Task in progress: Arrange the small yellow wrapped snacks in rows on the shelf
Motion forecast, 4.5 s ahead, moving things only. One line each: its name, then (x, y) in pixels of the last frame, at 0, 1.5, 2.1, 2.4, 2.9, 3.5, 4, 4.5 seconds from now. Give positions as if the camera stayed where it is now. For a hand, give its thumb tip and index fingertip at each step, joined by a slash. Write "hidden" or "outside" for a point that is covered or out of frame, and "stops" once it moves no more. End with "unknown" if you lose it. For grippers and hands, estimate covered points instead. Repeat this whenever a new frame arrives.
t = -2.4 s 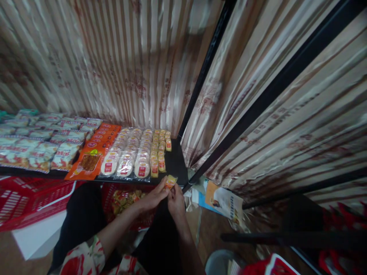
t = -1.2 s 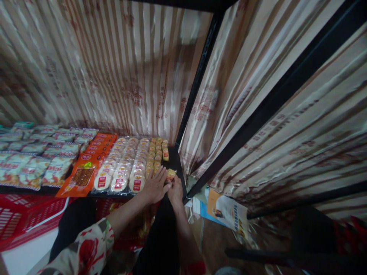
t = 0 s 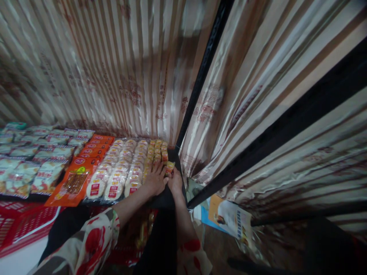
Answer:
small yellow wrapped snack: (170, 167) (166, 163) (165, 160) (165, 160) (165, 160) stops
left hand: (169, 178)/(167, 168) (165, 174)/(165, 164) (163, 173)/(165, 164) (163, 174)/(165, 164) (164, 175)/(165, 164) (164, 175)/(167, 165) (161, 178)/(162, 166) (155, 182)/(156, 170)
right hand: (170, 174)/(171, 166) (167, 166)/(169, 160) (166, 162)/(168, 156) (166, 161)/(167, 156) (166, 162)/(169, 156) (167, 167)/(166, 161) (164, 172)/(164, 165) (158, 175)/(157, 168)

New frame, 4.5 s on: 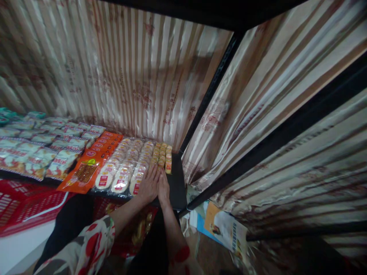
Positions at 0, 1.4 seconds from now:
left hand: (159, 181)/(161, 170) (123, 230)/(131, 209)
right hand: (162, 174)/(161, 169) (120, 229)/(119, 216)

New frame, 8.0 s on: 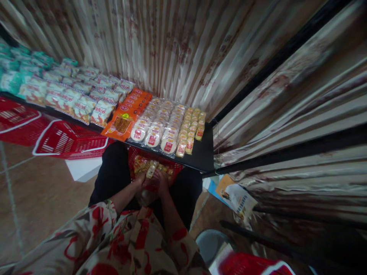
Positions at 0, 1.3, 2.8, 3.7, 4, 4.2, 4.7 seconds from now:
small yellow wrapped snack: (151, 170) (159, 175) (188, 168) (195, 165) (196, 163) (198, 161) (203, 154)
left hand: (148, 170)/(152, 173) (157, 179)/(157, 178) (182, 175)/(183, 174) (188, 169)/(189, 169) unknown
right hand: (157, 170)/(155, 171) (164, 172)/(162, 170) (188, 174)/(191, 168) (196, 170)/(197, 164) (197, 169)/(198, 163) (198, 167)/(200, 162) (203, 163)/(204, 156)

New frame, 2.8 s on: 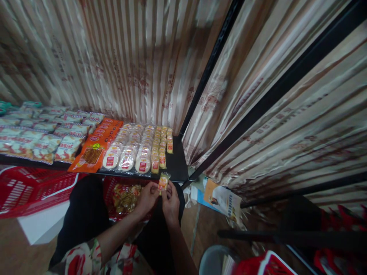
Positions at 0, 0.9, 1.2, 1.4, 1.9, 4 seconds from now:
small yellow wrapped snack: (163, 183) (170, 178) (170, 175) (171, 173) (174, 165) (171, 151)
left hand: (159, 191)/(159, 190) (165, 183)/(166, 183) unknown
right hand: (164, 188)/(167, 181) (171, 182)/(172, 176) (172, 181)/(173, 175) (173, 179)/(174, 173) (175, 173)/(176, 167) (173, 158)/(173, 153)

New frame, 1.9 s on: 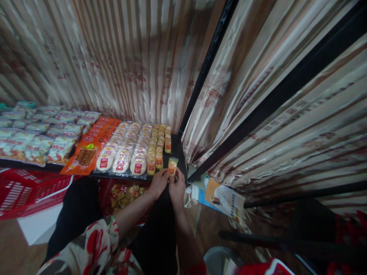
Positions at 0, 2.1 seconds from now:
small yellow wrapped snack: (172, 166) (169, 150)
right hand: (173, 175)/(174, 168) (172, 158)/(171, 153)

